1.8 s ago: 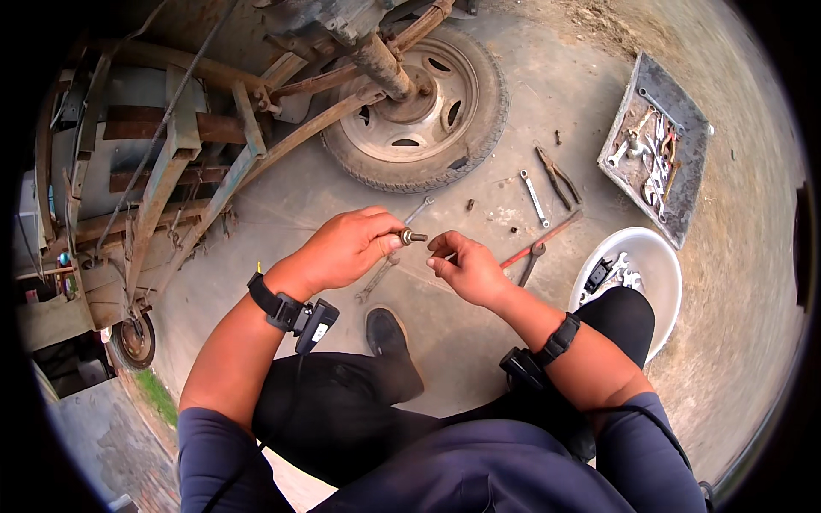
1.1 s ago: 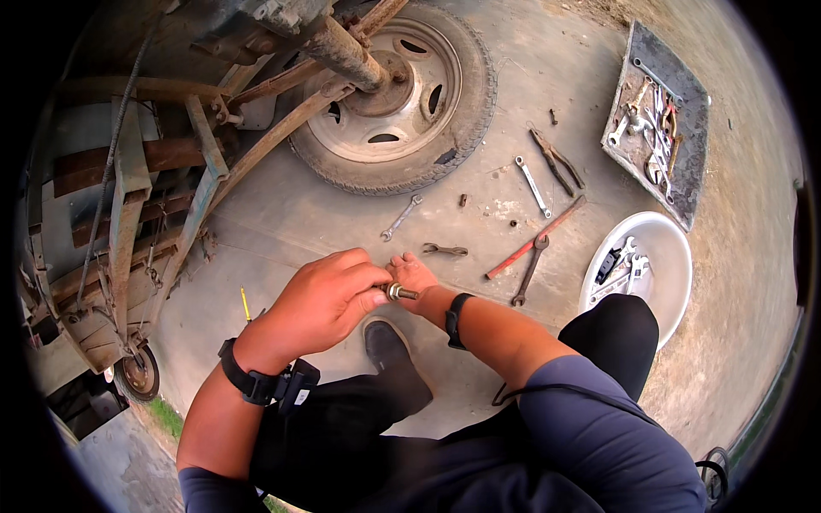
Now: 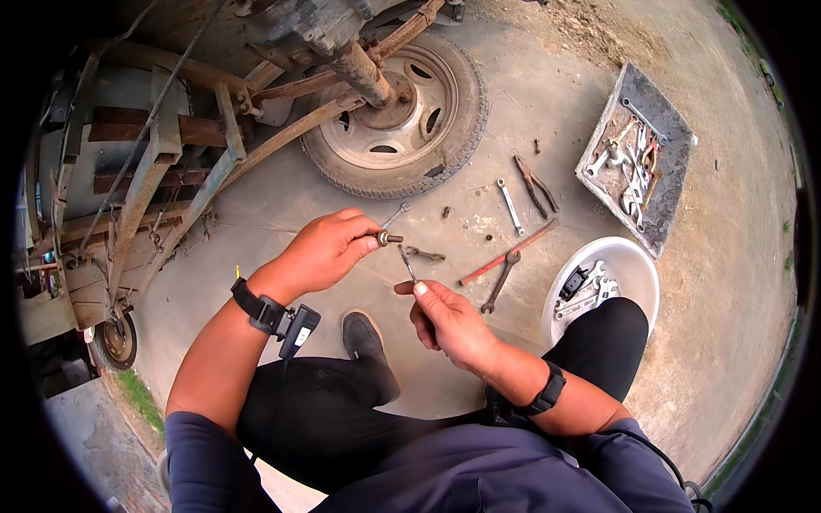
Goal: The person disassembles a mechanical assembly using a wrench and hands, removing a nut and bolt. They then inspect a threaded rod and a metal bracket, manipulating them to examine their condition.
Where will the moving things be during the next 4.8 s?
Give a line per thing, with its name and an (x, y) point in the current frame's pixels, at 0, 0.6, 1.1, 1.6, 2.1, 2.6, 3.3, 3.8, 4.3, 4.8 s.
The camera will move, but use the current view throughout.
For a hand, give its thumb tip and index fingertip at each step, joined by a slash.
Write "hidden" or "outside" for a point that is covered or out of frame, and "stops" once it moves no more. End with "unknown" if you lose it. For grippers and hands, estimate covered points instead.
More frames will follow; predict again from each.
threaded bolt assembly with nut: (386, 239) (389, 241) (388, 246) (390, 264) (397, 287) (394, 266) (391, 231) (390, 256) (397, 248) (396, 249)
double open-end steel wrench: (414, 280) (401, 300) (389, 307) (412, 267) hidden hidden (422, 273) (400, 203) (391, 307) (438, 235)
left hand: (377, 245)/(378, 239) (378, 247)/(380, 239) (377, 252)/(380, 241) (376, 268)/(379, 261) (387, 289)/(393, 283) (386, 278)/(394, 273) (378, 238)/(381, 231) (379, 261)/(381, 255) (383, 254)/(388, 247) (384, 256)/(388, 250)
right hand: (418, 284)/(399, 293) (395, 290)/(379, 294) (384, 284)/(365, 294) (413, 276)/(414, 266) (400, 260)/(406, 256) (409, 314)/(395, 296) (428, 302)/(425, 293) (416, 154)/(416, 162) (405, 360)/(389, 345) (422, 237)/(436, 259)

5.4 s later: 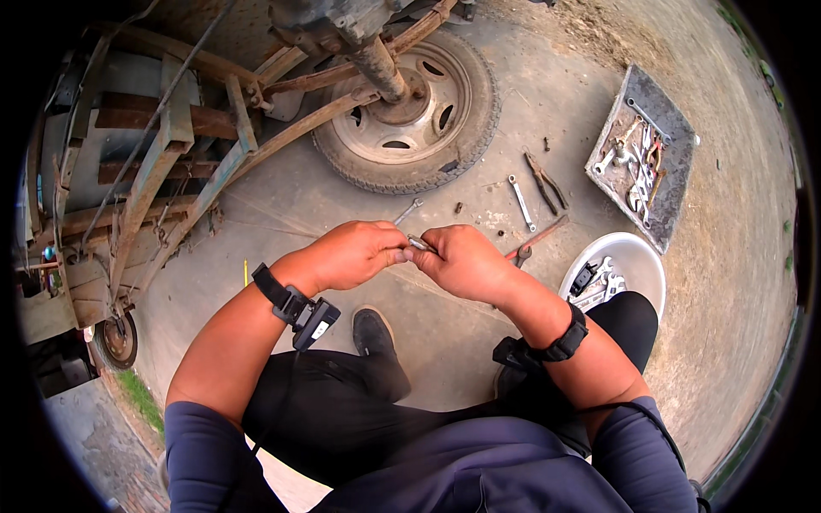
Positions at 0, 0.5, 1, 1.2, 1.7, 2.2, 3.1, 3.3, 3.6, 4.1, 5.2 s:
threaded bolt assembly with nut: (407, 253) (409, 249) (413, 247) (413, 247) (413, 249) (415, 256) (417, 256) (416, 259) (414, 255) (416, 235) (418, 267)
double open-end steel wrench: (425, 246) (437, 253) (509, 222) (491, 203) (470, 212) (446, 224) (446, 219) (441, 218) (414, 197) (408, 279) (431, 261)
left hand: (405, 259)/(403, 255) (401, 255)/(402, 251) (403, 253)/(403, 247) (403, 254)/(403, 249) (404, 255)/(404, 250) (404, 260)/(404, 255) (405, 262)/(406, 256) (404, 264)/(405, 257) (404, 262)/(405, 257) (403, 240)/(408, 236) (409, 274)/(409, 269)
right hand: (409, 256)/(429, 263) (415, 259)/(426, 273) (539, 181)/(513, 209) (518, 187)/(504, 196) (485, 180)/(480, 206) (452, 192)/(457, 215) (449, 186)/(455, 208) (442, 180)/(449, 204) (400, 219)/(420, 214) (402, 317)/(391, 306) (461, 247)/(469, 249)

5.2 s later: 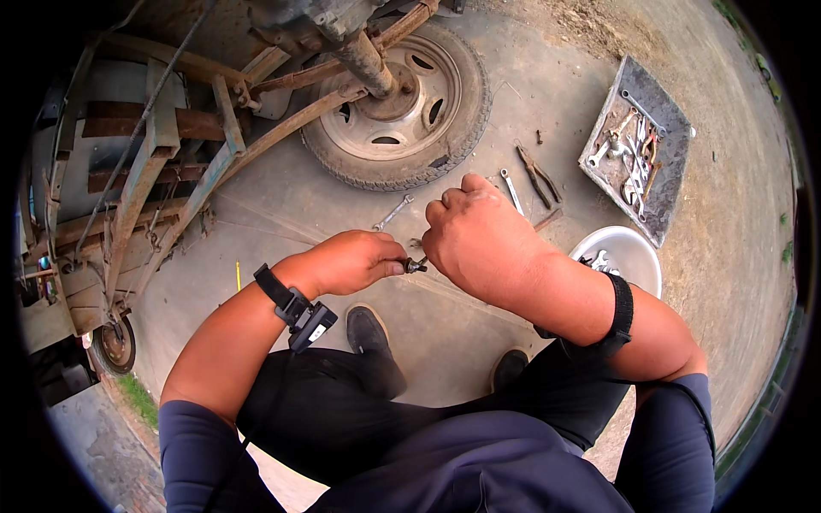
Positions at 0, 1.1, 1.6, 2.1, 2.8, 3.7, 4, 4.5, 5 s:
threaded bolt assembly with nut: (410, 265) (410, 243) (412, 242) (412, 245) (411, 262) (419, 253) (421, 233) (412, 213) (408, 232)
double open-end steel wrench: (422, 260) (455, 309) (425, 303) (398, 302) (424, 226) (418, 255) (443, 275) (440, 255) (435, 190)
left hand: (401, 272)/(402, 267) (399, 249)/(401, 242) (400, 249)/(403, 241) (398, 252)/(401, 245) (398, 268)/(400, 261) (408, 258)/(410, 254) (408, 238)/(410, 232) (398, 219)/(399, 214) (395, 237)/(398, 230)
right hand: (452, 245)/(461, 247) (449, 297)/(437, 312) (421, 286)/(406, 302) (403, 274)/(389, 297) (432, 226)/(438, 212) (449, 312)/(428, 286) (455, 332)/(433, 299) (454, 285)/(449, 272) (448, 159)/(443, 160)

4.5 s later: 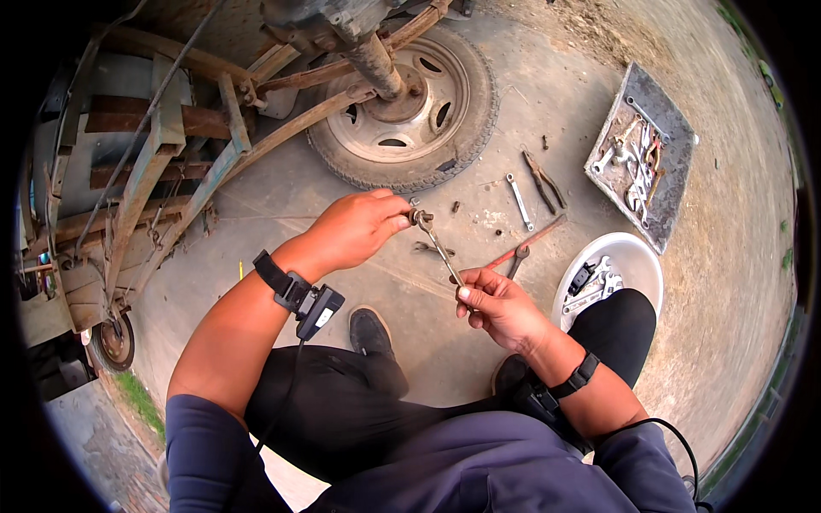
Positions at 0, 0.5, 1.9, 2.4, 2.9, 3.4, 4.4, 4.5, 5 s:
threaded bolt assembly with nut: (418, 217) (414, 236) (414, 228) (417, 242) (416, 247) (415, 252) (412, 261) stops
double open-end steel wrench: (445, 259) (441, 194) (449, 247) (446, 226) (429, 234) (427, 237) (436, 265) (435, 273) (414, 253)
left hand: (404, 223)/(405, 218) (401, 241)/(404, 233) (404, 236)/(407, 228) (406, 249)/(408, 241) (411, 256)/(409, 250) (410, 259)/(407, 253) (403, 268)/(404, 261) stops
right hand: (459, 290)/(454, 277) (455, 163)/(449, 164) (459, 265)/(455, 256) (422, 236)/(440, 252) (416, 248)/(439, 260) (415, 255)/(436, 260) (413, 254)/(423, 278) (412, 255)/(422, 281) (405, 270)/(424, 278)

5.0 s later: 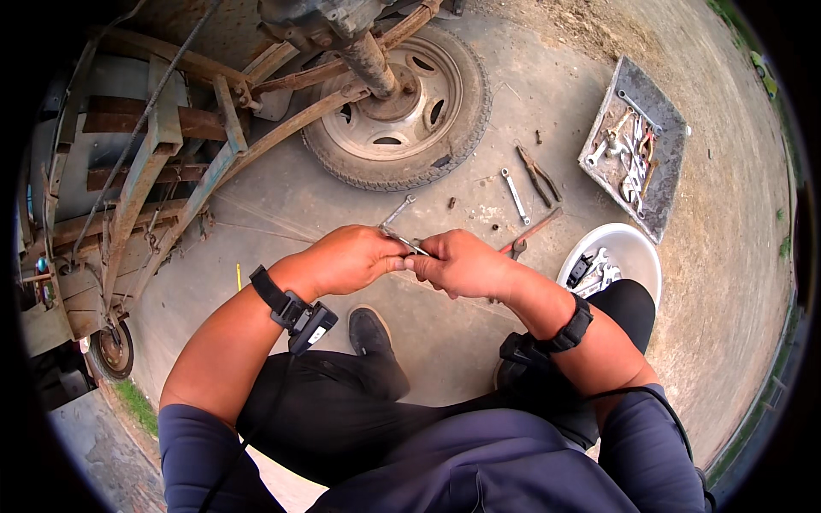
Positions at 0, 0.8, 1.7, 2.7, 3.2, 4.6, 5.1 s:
right hand: (404, 265)/(423, 273) (399, 264)/(418, 283) (405, 266)/(425, 264) (410, 264)/(425, 258) (407, 260)/(424, 261) (409, 263)/(420, 254) (409, 260)/(423, 254)

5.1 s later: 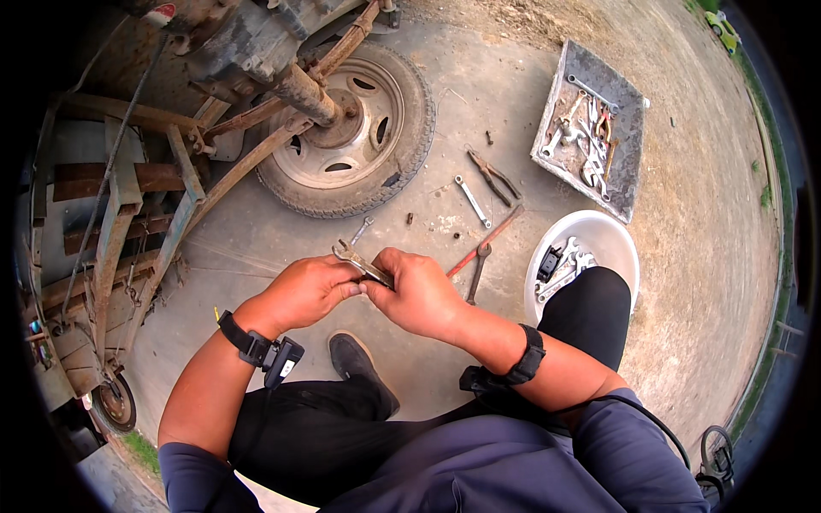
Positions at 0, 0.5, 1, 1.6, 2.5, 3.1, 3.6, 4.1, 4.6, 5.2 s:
threaded bolt assembly with nut: (362, 282) (361, 282) (359, 283) (362, 282) hidden hidden (365, 280) (367, 277) (372, 269) (373, 272)
left hand: (359, 291)/(362, 282) (360, 290)/(362, 281) (355, 288)/(354, 283) (356, 287)/(360, 280) (355, 289)/(358, 282) (352, 288)/(353, 280) (360, 291)/(364, 281) (362, 279)/(363, 275) stops
right hand: (366, 286)/(380, 277) (364, 287)/(381, 277) (365, 283)/(378, 275) (367, 285)/(379, 276) (363, 289)/(372, 276) (367, 287)/(372, 275) (367, 279)/(386, 281) (372, 272)/(386, 267) (376, 266)/(390, 262) (380, 278)/(388, 266)

